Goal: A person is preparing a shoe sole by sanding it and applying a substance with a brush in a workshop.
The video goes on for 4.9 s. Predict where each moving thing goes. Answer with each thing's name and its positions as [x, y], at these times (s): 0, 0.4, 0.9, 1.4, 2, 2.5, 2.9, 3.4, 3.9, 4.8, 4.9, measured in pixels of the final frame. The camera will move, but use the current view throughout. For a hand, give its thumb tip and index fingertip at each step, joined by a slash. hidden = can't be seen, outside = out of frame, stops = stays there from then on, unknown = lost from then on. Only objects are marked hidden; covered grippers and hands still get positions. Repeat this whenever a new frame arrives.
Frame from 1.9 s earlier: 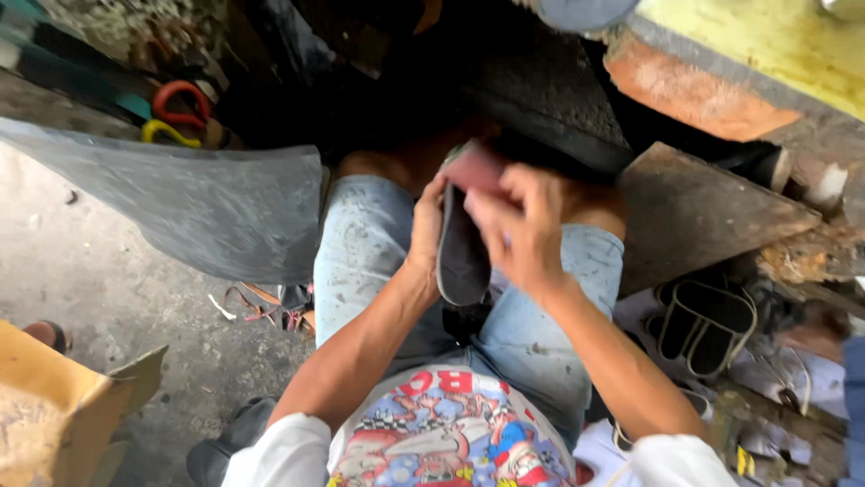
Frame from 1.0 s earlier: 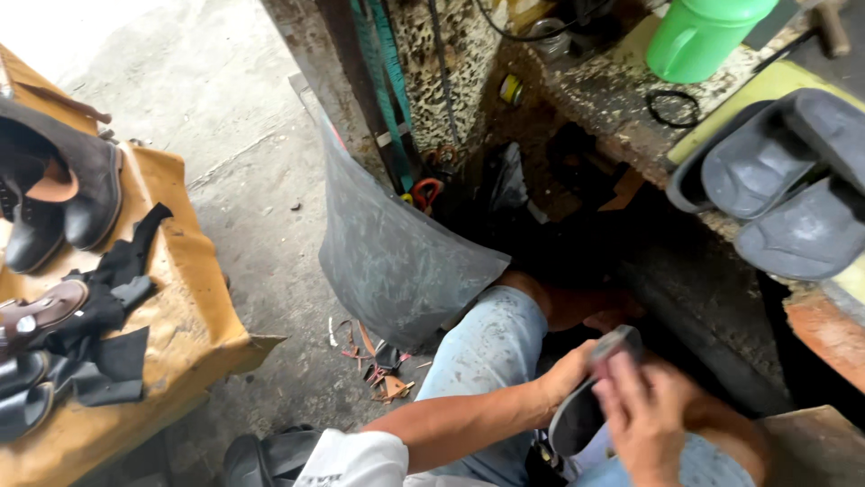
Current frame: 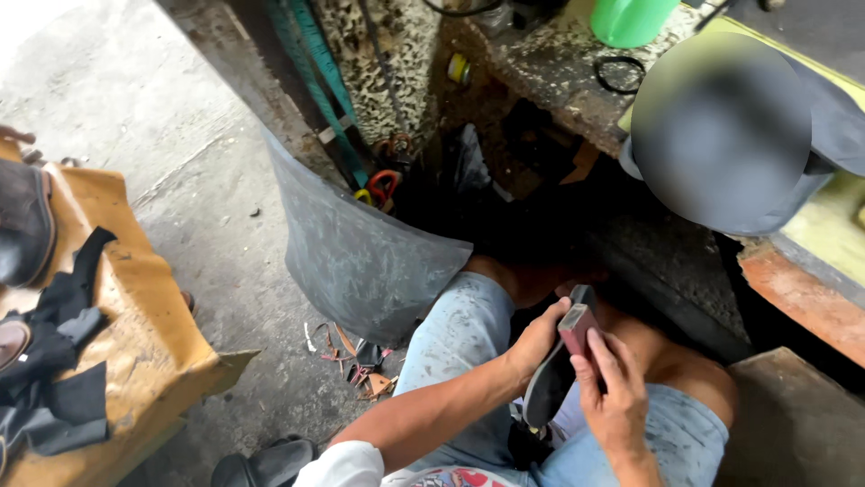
dark gray rubber shoe sole: [556, 365] [565, 352] [573, 352] [580, 367] [575, 369] [610, 356] [571, 364] [583, 373] [574, 318] [589, 320] [602, 354]
reddish sanding block: [580, 333] [551, 372] [582, 327] [646, 288] [646, 308] [671, 322] [552, 373] [615, 313] [593, 358] [598, 355] [632, 327]
left hand: [567, 296]/[573, 326] [569, 302]/[580, 333] [590, 292]/[601, 308] [596, 304]/[593, 328] [594, 324]/[608, 314] [603, 380]/[624, 366] [563, 326]/[585, 365] [587, 328]/[598, 353] [551, 303]/[574, 325] [565, 295]/[572, 311] [581, 306]/[598, 332]
right hand: [571, 365]/[584, 339] [544, 394]/[557, 366] [577, 343]/[586, 317] [611, 320]/[630, 293] [611, 339]/[623, 309] [637, 334]/[674, 296] [536, 398]/[554, 360] [587, 351]/[595, 320] [578, 365]/[587, 337] [584, 375]/[596, 347] [607, 347]/[619, 321]

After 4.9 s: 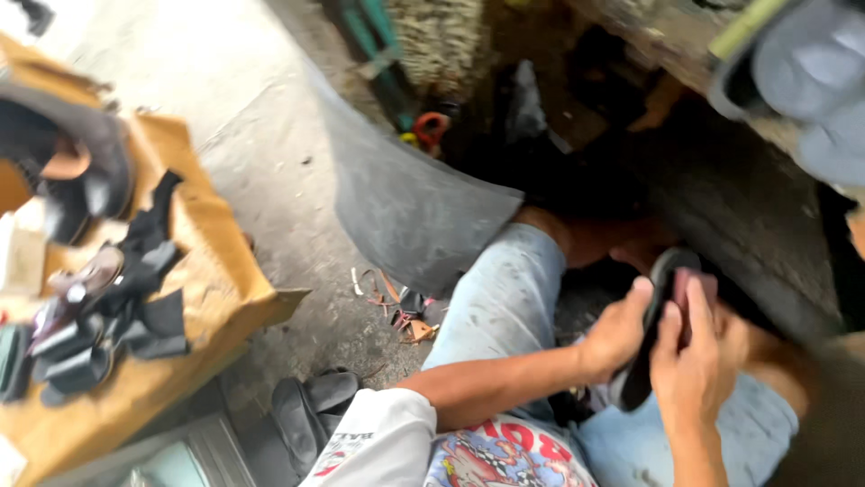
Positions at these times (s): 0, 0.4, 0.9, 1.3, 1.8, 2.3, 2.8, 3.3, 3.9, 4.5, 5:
dark gray rubber shoe sole: [654, 325] [630, 289] [631, 305] [627, 286] [610, 282] [628, 322] [617, 270] [630, 308] [623, 277] [612, 293] [592, 316]
reddish sanding block: [693, 298] [636, 346] [681, 310] [634, 313] [640, 311] [621, 289] [624, 339] [570, 323] [649, 339] [662, 307] [562, 343]
left hand: [636, 271]/[651, 301] [607, 256]/[635, 291] [623, 256]/[636, 291] [624, 258]/[648, 292] [612, 242]/[631, 274] [624, 251]/[653, 295] [600, 242]/[645, 269] [609, 249]/[662, 290] [605, 238]/[647, 264] [618, 263]/[621, 272] [590, 306]/[601, 329]
right hand: [661, 317]/[679, 290] [632, 353]/[637, 337] [644, 328]/[662, 302] [616, 330]/[626, 301] [628, 322]/[644, 293] [609, 317]/[620, 292] [614, 363]/[623, 335] [579, 329]/[570, 306] [634, 353]/[635, 319] [643, 332]/[667, 304] [569, 352]/[570, 321]

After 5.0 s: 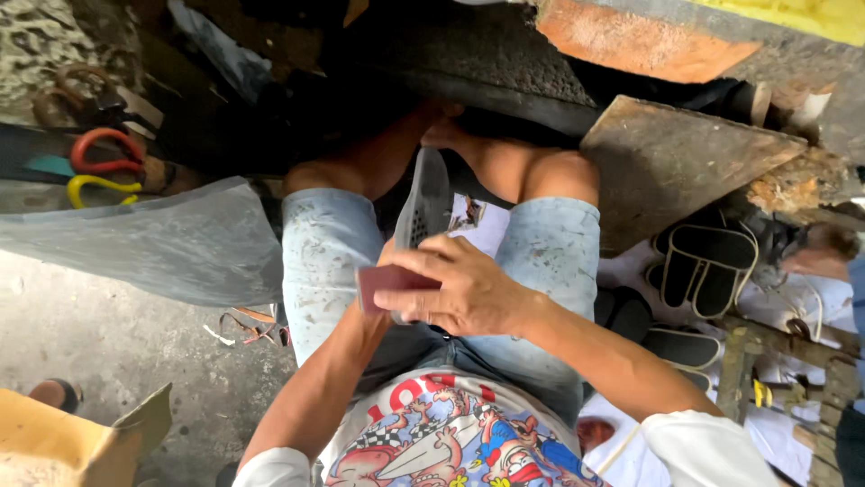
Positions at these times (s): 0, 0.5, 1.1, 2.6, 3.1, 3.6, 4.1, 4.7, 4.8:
dark gray rubber shoe sole: [423, 227] [434, 250] [438, 238] [425, 243] [473, 206] [438, 226] [446, 231] [435, 214] [424, 212]
reddish sanding block: [392, 287] [454, 150] [395, 301] [404, 270] [514, 175] [416, 292] [455, 161] [450, 160] [412, 291]
left hand: [413, 221]/[439, 231] [428, 233]/[452, 251] [418, 197]/[426, 182] [422, 206]/[444, 221] [449, 220]/[459, 202] [405, 202]/[449, 206] [412, 195]/[457, 202] [402, 183]/[446, 186] [390, 186]/[441, 188]
right hand: [405, 289]/[385, 262] [456, 182]/[455, 145] [400, 323]/[391, 286] [413, 280]/[415, 227] [478, 210]/[521, 149] [402, 346]/[380, 318] [437, 220]/[435, 177] [453, 189]/[451, 154] [456, 183]/[457, 147]

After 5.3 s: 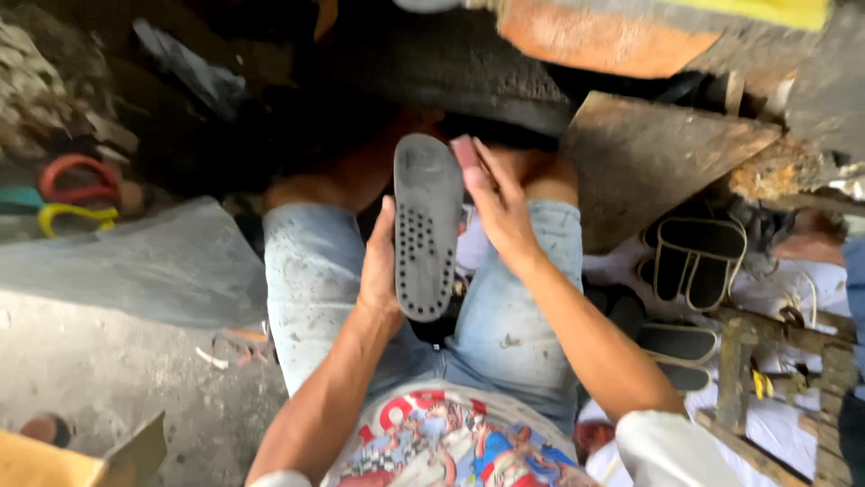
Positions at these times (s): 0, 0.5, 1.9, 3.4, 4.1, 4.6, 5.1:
dark gray rubber shoe sole: [426, 227] [404, 220] [446, 191] [463, 181] [415, 202] [412, 196] hidden
reddish sanding block: [468, 158] [424, 236] [480, 191] [499, 176] [471, 84] hidden hidden
left hand: [398, 198]/[430, 192] [377, 185]/[428, 192] [486, 259]/[448, 198] [502, 307]/[480, 244] [400, 193]/[417, 191] [366, 197]/[414, 188] unknown
right hand: [460, 182]/[461, 151] [426, 243]/[426, 204] [485, 200]/[442, 191] [497, 194]/[441, 189] [449, 97]/[494, 87] outside outside

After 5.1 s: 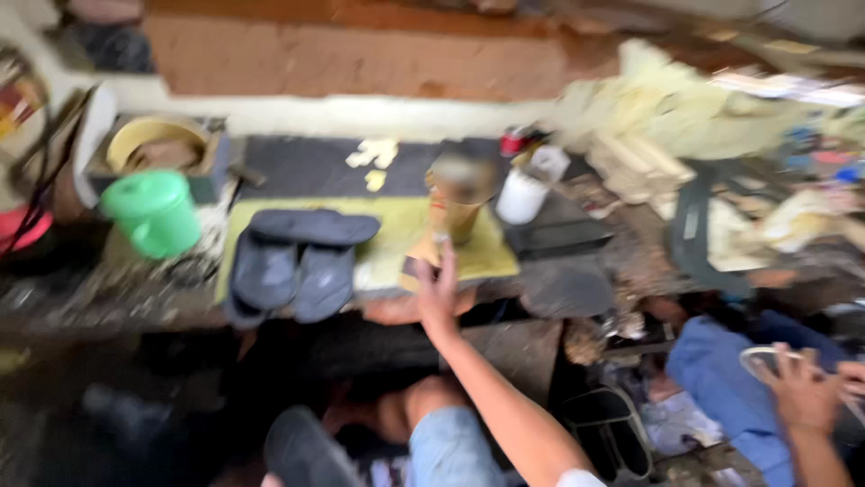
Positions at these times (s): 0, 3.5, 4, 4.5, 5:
dark gray rubber shoe sole: hidden hidden [321, 455] outside outside
wooden-handled paintbrush: [430, 246] [397, 395] [388, 443] [391, 417] [360, 465]
right hand: [412, 266]/[434, 245] [387, 389]/[388, 407] [383, 473]/[374, 456] [375, 421]/[381, 399] [354, 468]/[352, 452]

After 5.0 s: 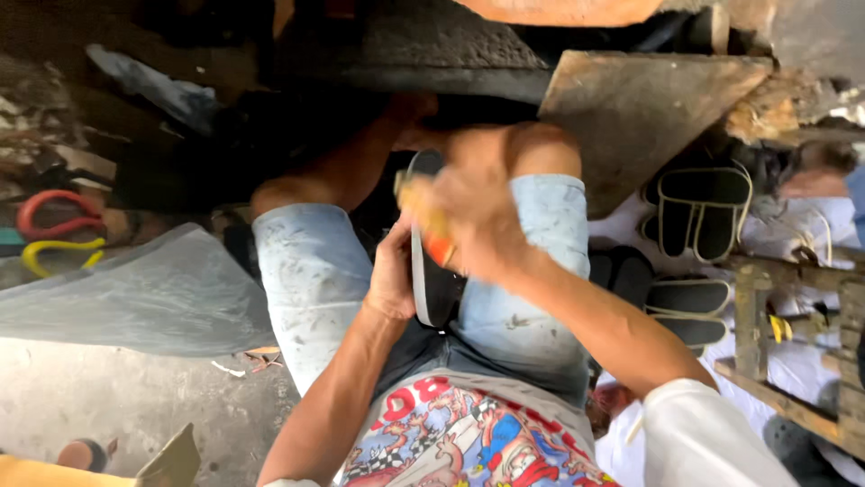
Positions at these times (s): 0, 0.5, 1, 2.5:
dark gray rubber shoe sole: [431, 257] [403, 224] [407, 225] [410, 290]
wooden-handled paintbrush: [424, 216] [443, 288] [446, 381] [459, 218]
left hand: [412, 199]/[444, 209] [357, 195]/[424, 196] [390, 204]/[382, 183] [357, 253]/[413, 241]
right hand: [416, 217]/[416, 199] [414, 301]/[416, 286] [424, 392]/[416, 373] [447, 243]/[463, 255]

